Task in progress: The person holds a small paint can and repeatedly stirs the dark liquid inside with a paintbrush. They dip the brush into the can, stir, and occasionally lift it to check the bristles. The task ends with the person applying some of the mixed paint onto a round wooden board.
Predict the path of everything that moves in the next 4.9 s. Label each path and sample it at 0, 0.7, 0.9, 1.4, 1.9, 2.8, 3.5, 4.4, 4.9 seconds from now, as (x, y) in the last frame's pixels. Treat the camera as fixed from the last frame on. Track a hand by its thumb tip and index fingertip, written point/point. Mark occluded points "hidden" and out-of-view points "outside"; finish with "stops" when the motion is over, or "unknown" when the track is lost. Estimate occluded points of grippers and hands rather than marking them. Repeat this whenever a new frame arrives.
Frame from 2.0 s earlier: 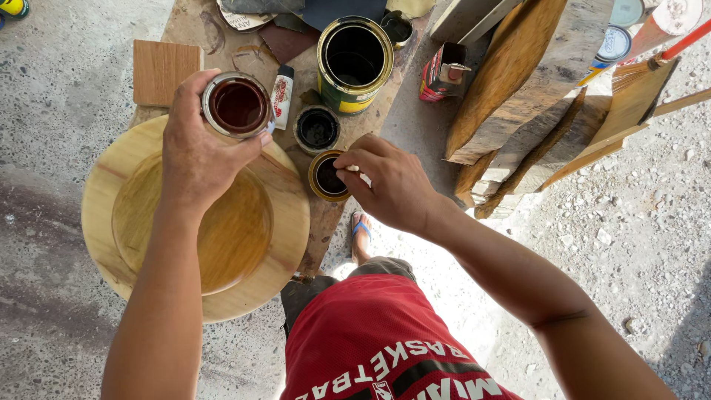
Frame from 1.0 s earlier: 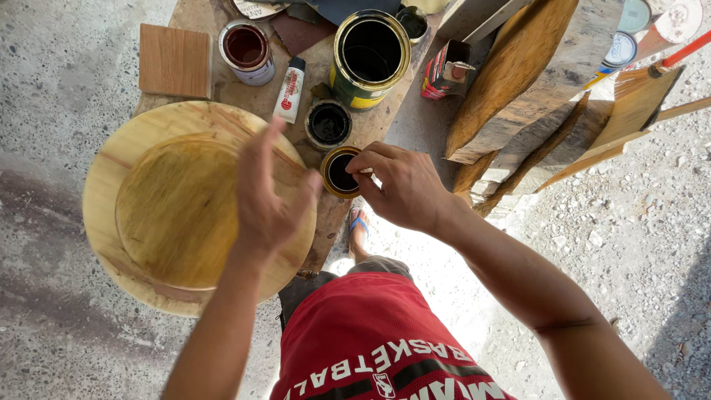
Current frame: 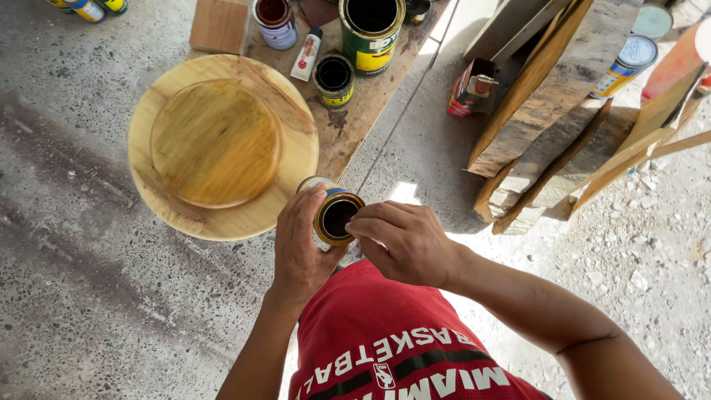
small gold-rimmed paint can: (334, 212) outside outside outside outside outside outside outside outside
left hand: (346, 234)/(319, 193) (262, 399)/(205, 390) outside outside outside outside outside outside outside
right hand: (359, 240)/(349, 226) outside outside outside outside outside outside outside outside/(257, 394)

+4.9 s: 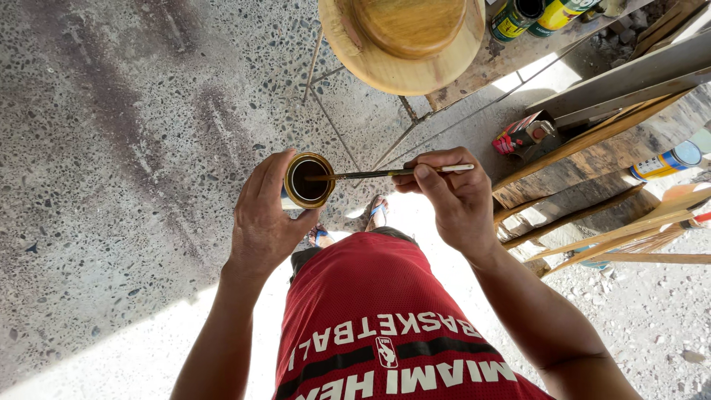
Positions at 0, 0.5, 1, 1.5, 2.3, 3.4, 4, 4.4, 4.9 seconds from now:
small gold-rimmed paint can: (308, 181) (301, 179) (296, 175) (270, 164) outside outside outside outside outside
thin paintbrush: (389, 173) (402, 168) (383, 184) (340, 158) outside outside outside outside outside
left hand: (321, 200)/(292, 153) (318, 199)/(285, 152) (314, 194)/(278, 149) (290, 189)/(247, 137) outside outside outside outside outside
right hand: (423, 170)/(423, 166) (443, 164)/(440, 159) (403, 198)/(408, 197) (357, 165)/(359, 159) outside outside outside outside outside

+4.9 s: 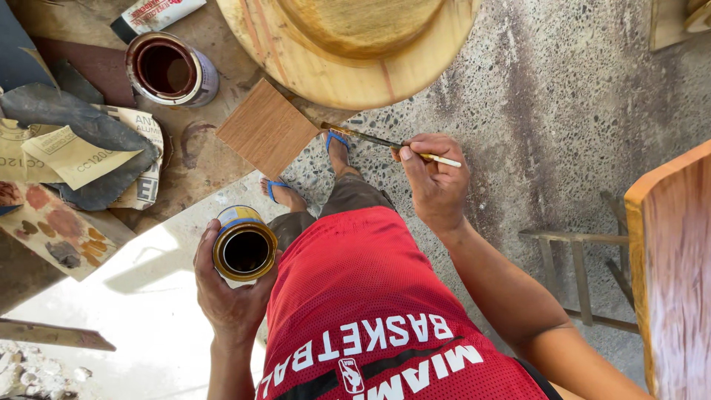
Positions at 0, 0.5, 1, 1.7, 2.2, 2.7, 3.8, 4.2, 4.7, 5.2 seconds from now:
small gold-rimmed paint can: (243, 247) (245, 245) (217, 239) (191, 201) (176, 154) (170, 123) (235, 254) (307, 283) (377, 324) (385, 314)
thin paintbrush: (391, 144) (416, 139) (401, 87) (180, 47) (168, 19) outside (253, 272) (328, 308) (418, 360) (419, 348)
left hand: (277, 254)/(211, 232) (281, 253)/(213, 235) (258, 239)/(176, 229) (238, 202)/(136, 189) (221, 160)/(120, 142) (220, 136)/(123, 108) (269, 259)/(204, 243) (329, 291)/(297, 272) (387, 324)/(377, 318) (387, 323)/(391, 301)
right hand: (409, 153)/(421, 146) (440, 146)/(448, 141) (444, 87)/(461, 74) (170, 46)/(169, 28) (156, 11)/(161, 4) outside (265, 281)/(258, 281) (333, 313)/(335, 316) (409, 358)/(416, 364) (408, 346)/(414, 345)

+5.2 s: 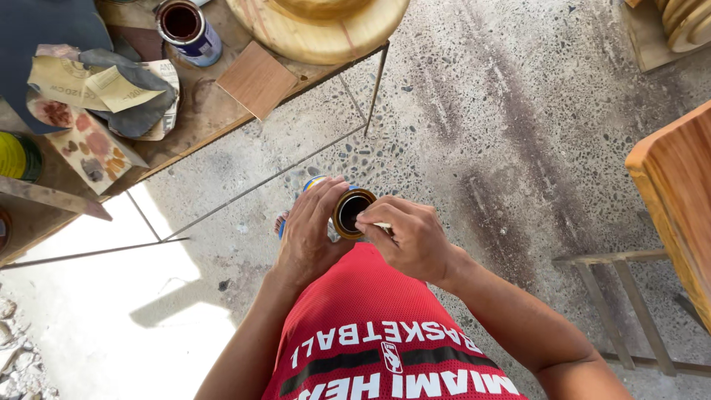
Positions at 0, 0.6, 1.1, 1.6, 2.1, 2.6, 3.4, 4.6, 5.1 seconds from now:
thin paintbrush: (372, 222) (364, 210) (368, 212) (367, 213) (366, 211) (365, 213) (369, 203) (365, 201) (362, 203)
left hand: (354, 232)/(344, 183) (344, 226)/(332, 176) (350, 224)/(335, 174) (356, 224)/(339, 174) (353, 225)/(337, 175) stops
right hand: (362, 223)/(366, 217) (352, 217)/(355, 211) (357, 215)/(359, 208) (356, 215)/(357, 208) (355, 214)/(357, 207) (352, 216)/(354, 209) (352, 210)/(355, 200) stops

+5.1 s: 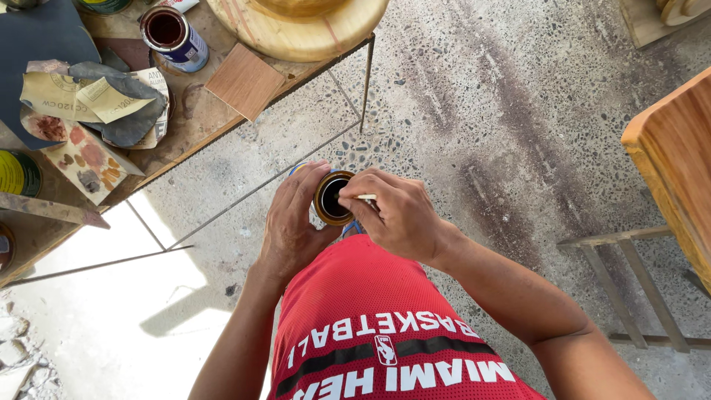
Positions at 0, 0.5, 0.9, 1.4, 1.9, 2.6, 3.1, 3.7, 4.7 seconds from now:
small gold-rimmed paint can: (331, 197) (334, 195) (335, 192) (331, 191) (325, 190) (288, 162) (274, 162) (244, 186) (208, 218)
thin paintbrush: (357, 197) (361, 190) (389, 181) (422, 179) (396, 186) (326, 156) (284, 153) (259, 174) (219, 201)
square wooden block: (244, 82) (244, 82) (244, 82) (244, 82) (244, 82) (244, 82) (244, 82) (242, 76) (145, 111)
left hand: (344, 216)/(327, 166) (341, 218)/(331, 167) (342, 213)/(323, 162) (348, 216)/(318, 161) (342, 214)/(310, 162) (300, 185)/(269, 134) (284, 189)/(266, 134) (265, 206)/(222, 160) (234, 232)/(183, 199)
right hand: (344, 202)/(346, 191) (345, 199)/(349, 189) (393, 183)/(394, 178) (455, 174)/(458, 169) (424, 188)/(426, 180) (337, 161)/(340, 152) (276, 158)/(278, 147) (246, 105)/(264, 70) (121, 99)/(167, 94)

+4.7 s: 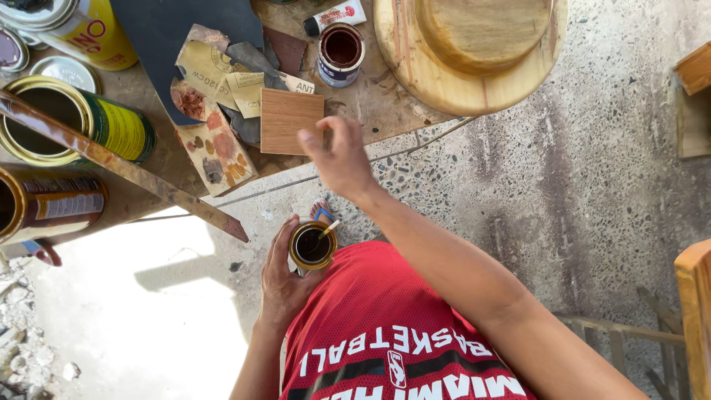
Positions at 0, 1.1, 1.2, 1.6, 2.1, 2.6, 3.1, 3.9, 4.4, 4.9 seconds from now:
small gold-rimmed paint can: (311, 246) (375, 210) (375, 210) (376, 210) (376, 210) (381, 209) (382, 207) (392, 199) (382, 192) (376, 193)
thin paintbrush: (327, 231) (409, 224) (414, 222) (413, 223) (415, 219) (415, 219) (417, 213) (444, 200) (482, 193) (454, 203)
left hand: (330, 265)/(295, 220) (382, 233)/(378, 184) (380, 233)/(379, 184) (384, 236)/(381, 183) (379, 235)/(382, 182) (381, 232)/(386, 180) (382, 231)/(389, 179) (391, 221)/(389, 167) (394, 219)/(374, 160) (385, 216)/(365, 165)
right hand: (289, 119)/(316, 114) (401, 229)/(398, 218) (404, 224)/(403, 214) (404, 227)/(402, 218) (403, 221)/(405, 211) (403, 219)/(406, 208) (406, 215)/(409, 203) (439, 203)/(437, 195) (524, 193)/(522, 187) (484, 217)/(487, 208)

